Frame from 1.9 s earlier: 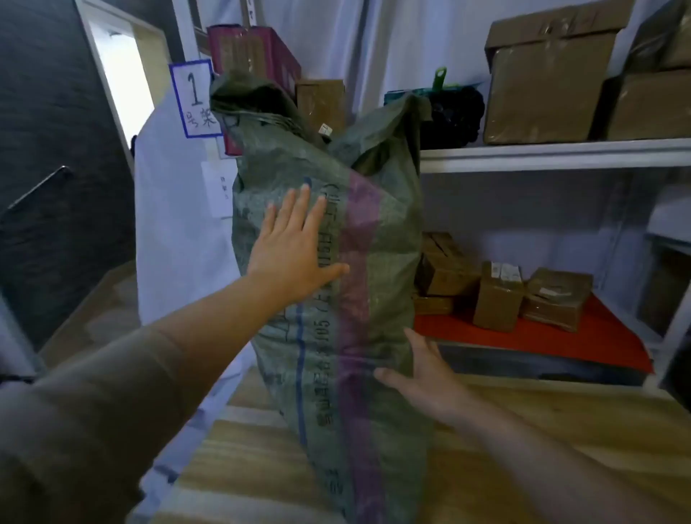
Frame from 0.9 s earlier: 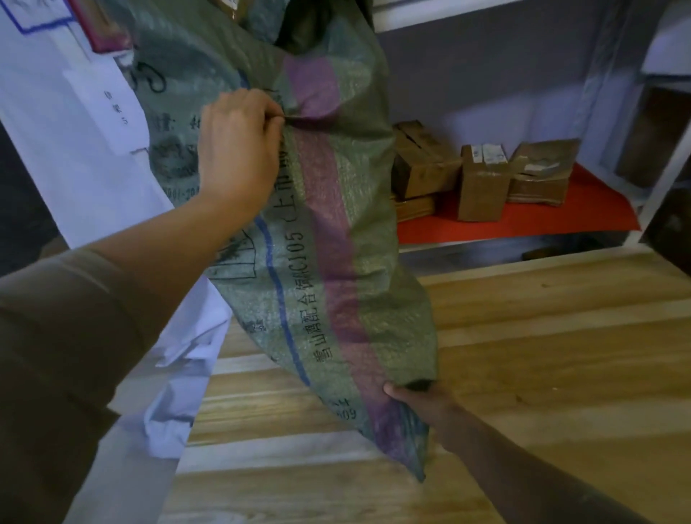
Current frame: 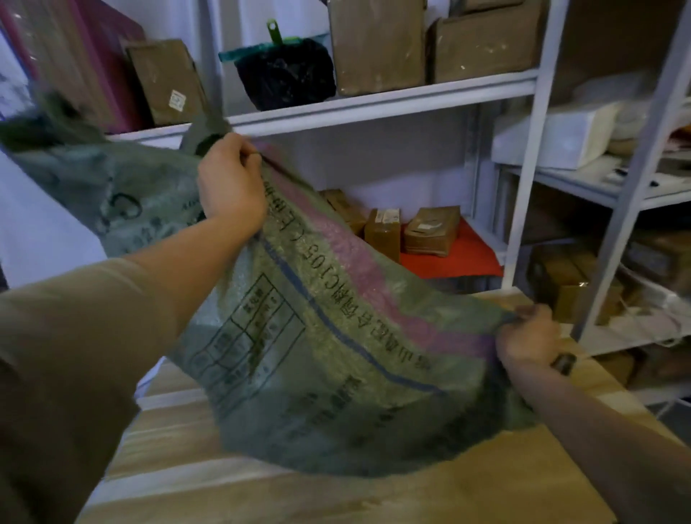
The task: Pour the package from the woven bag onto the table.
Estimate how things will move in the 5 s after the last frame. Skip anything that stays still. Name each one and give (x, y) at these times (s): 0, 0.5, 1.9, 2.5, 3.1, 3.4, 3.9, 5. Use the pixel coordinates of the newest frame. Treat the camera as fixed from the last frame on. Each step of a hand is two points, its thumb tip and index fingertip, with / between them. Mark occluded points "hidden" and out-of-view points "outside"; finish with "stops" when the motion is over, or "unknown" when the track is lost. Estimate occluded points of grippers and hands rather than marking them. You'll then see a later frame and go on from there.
green woven bag: (297, 319) (408, 354) (420, 369) (431, 364) (460, 314) (454, 298) (402, 279) (310, 277)
left hand: (245, 152)/(251, 158) (262, 196)/(270, 201) (454, 309)/(452, 314) (434, 277)/(436, 291) (418, 214)/(420, 224) (402, 197)/(405, 204) (374, 146)/(382, 155) (261, 218)/(250, 217)
right hand: (514, 323)/(519, 314) (610, 177)/(602, 158) (513, 353)/(520, 329) (498, 375)/(493, 396) (501, 390)/(476, 413) (505, 384)/(468, 371) (486, 327)/(496, 314) (400, 225)/(409, 239)

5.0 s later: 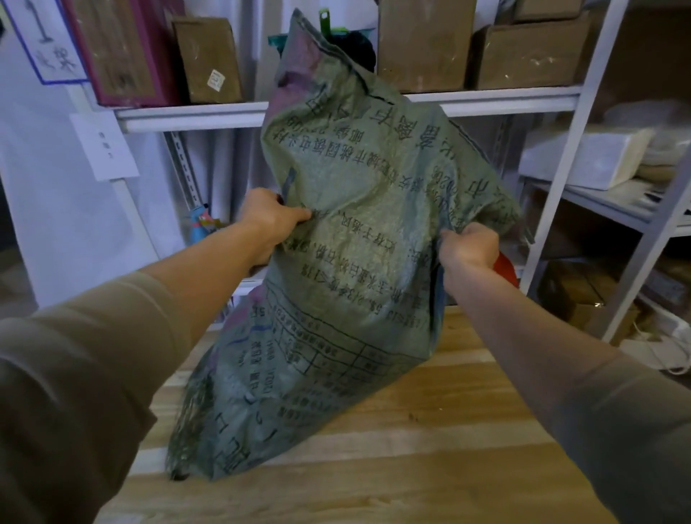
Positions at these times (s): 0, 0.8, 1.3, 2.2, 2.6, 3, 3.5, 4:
green woven bag: (351, 270) (330, 238) (345, 227) (344, 250) (344, 223) (349, 208) (352, 186) (349, 201)
left hand: (311, 206)/(297, 203) (250, 143)/(239, 137) (242, 138)/(228, 131) (262, 181)/(257, 183) (250, 149)/(229, 140) (247, 135)/(223, 125) (245, 100)/(217, 93) (238, 119)/(209, 118)
right hand: (446, 227)/(457, 242) (429, 137)/(425, 143) (422, 107)/(419, 116) (403, 122)/(401, 121) (422, 97)/(407, 94) (411, 90)/(405, 87) (417, 52)/(412, 43) (409, 69)/(413, 70)

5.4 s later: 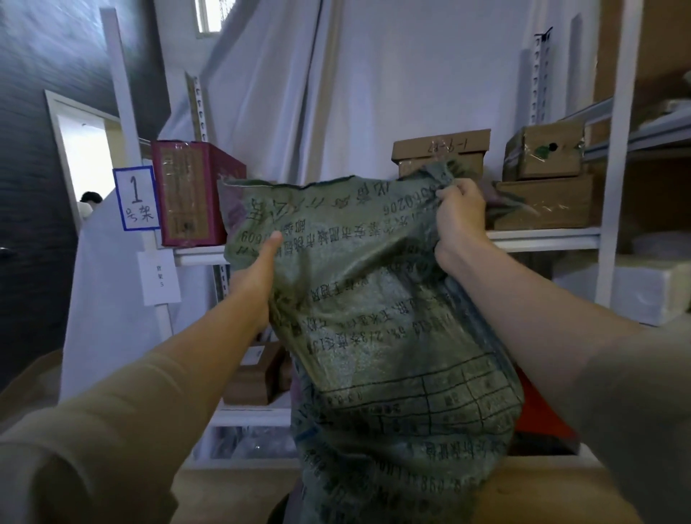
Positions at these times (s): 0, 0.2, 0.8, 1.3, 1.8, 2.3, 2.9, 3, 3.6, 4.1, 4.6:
green woven bag: (389, 362) (386, 363) (401, 367) (398, 342) (400, 322) (397, 309) (393, 283) (392, 288) (390, 302) (397, 325) (391, 331)
left hand: (280, 227)/(260, 269) (268, 270)/(267, 270) (286, 271)/(284, 269) (322, 245)/(306, 254) (296, 192)/(296, 191) (302, 164)/(298, 163) (370, 162)/(328, 170) (375, 172)/(330, 180) (364, 179)/(362, 193) (388, 236)/(331, 196) (377, 261)/(366, 270)
right hand: (445, 196)/(437, 189) (436, 182)/(439, 193) (442, 215)/(449, 208) (415, 178)/(434, 179) (396, 181)/(424, 126) (444, 174)/(444, 148) (413, 93)/(405, 93) (397, 116)/(391, 120) (353, 235)/(421, 209) (418, 180)/(434, 181) (377, 206)/(402, 197)

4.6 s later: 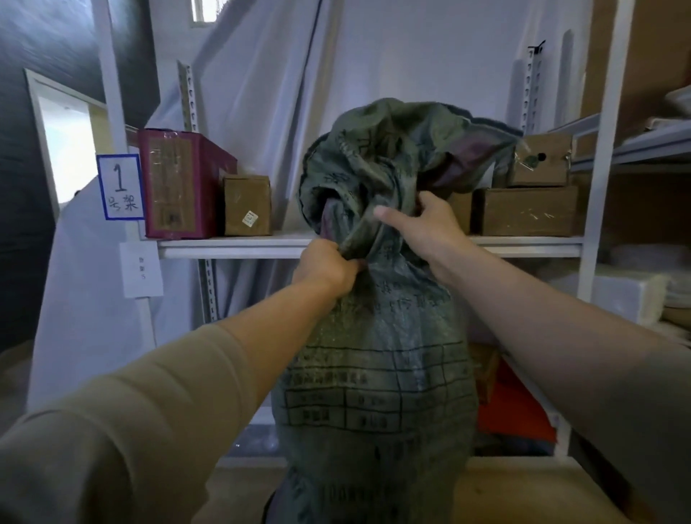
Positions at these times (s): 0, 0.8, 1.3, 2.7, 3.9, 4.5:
green woven bag: (378, 330) (368, 338) (368, 339) (373, 338) (354, 309) (345, 325)
left hand: (367, 259)/(355, 268) (336, 295)/(321, 296) (347, 295)/(326, 302) (290, 269)/(289, 279) (353, 241)/(340, 249) (334, 256)/(318, 259)
right hand: (369, 203)/(394, 196) (414, 253)/(412, 256) (418, 240)/(415, 236) (424, 248)/(421, 256) (371, 240)/(367, 253) (329, 280)/(370, 279)

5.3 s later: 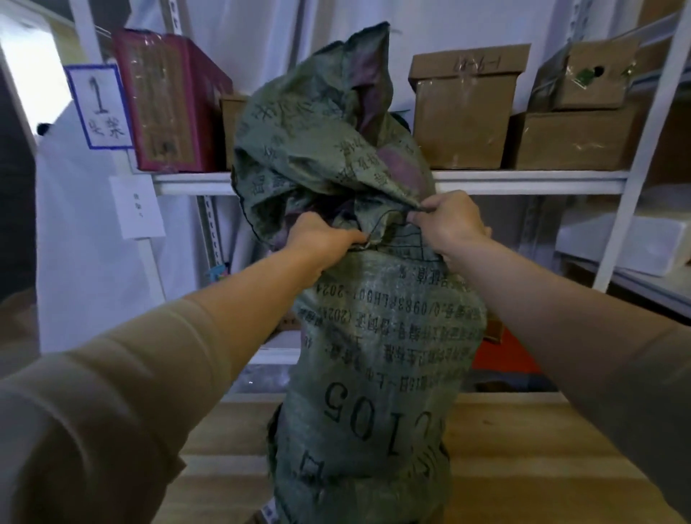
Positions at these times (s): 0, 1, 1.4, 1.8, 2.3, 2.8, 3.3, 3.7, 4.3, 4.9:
green woven bag: (367, 281) (372, 278) (369, 298) (361, 294) (385, 249) (359, 278) (371, 300) (377, 251) (394, 264) (374, 268)
left hand: (370, 231)/(344, 240) (329, 200)/(333, 190) (313, 199)/(310, 207) (289, 168)/(291, 173) (285, 87)/(292, 92) (272, 122)/(274, 124) (275, 170)/(276, 173) (294, 92)/(296, 94) (312, 132)/(306, 134) (287, 140)/(283, 142)
right hand: (409, 207)/(416, 217) (442, 232)/(444, 224) (461, 230)/(456, 240) (455, 178)/(442, 185) (488, 79)/(474, 82) (476, 128)/(460, 131) (454, 163)/(436, 170) (495, 92)/(476, 91) (494, 120)/(473, 124) (479, 110)/(457, 118)

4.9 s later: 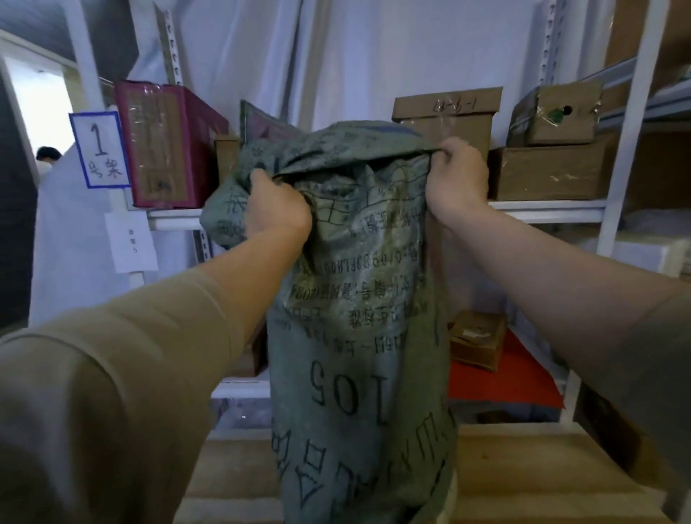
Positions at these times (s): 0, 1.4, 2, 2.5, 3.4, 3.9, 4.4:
green woven bag: (356, 303) (353, 322) (350, 315) (346, 276) (320, 295) (309, 306) (293, 312)
left hand: (271, 183)/(268, 183) (342, 242)/(338, 236) (363, 259)/(341, 237) (326, 207)/(324, 199) (284, 271)/(279, 272) (312, 267)/(266, 239) (259, 278)/(262, 266)
right hand: (449, 153)/(430, 160) (342, 283)/(389, 235) (385, 227)/(382, 222) (387, 177)/(382, 165) (349, 204)/(341, 188) (331, 204)/(325, 204) (285, 250)/(300, 237)

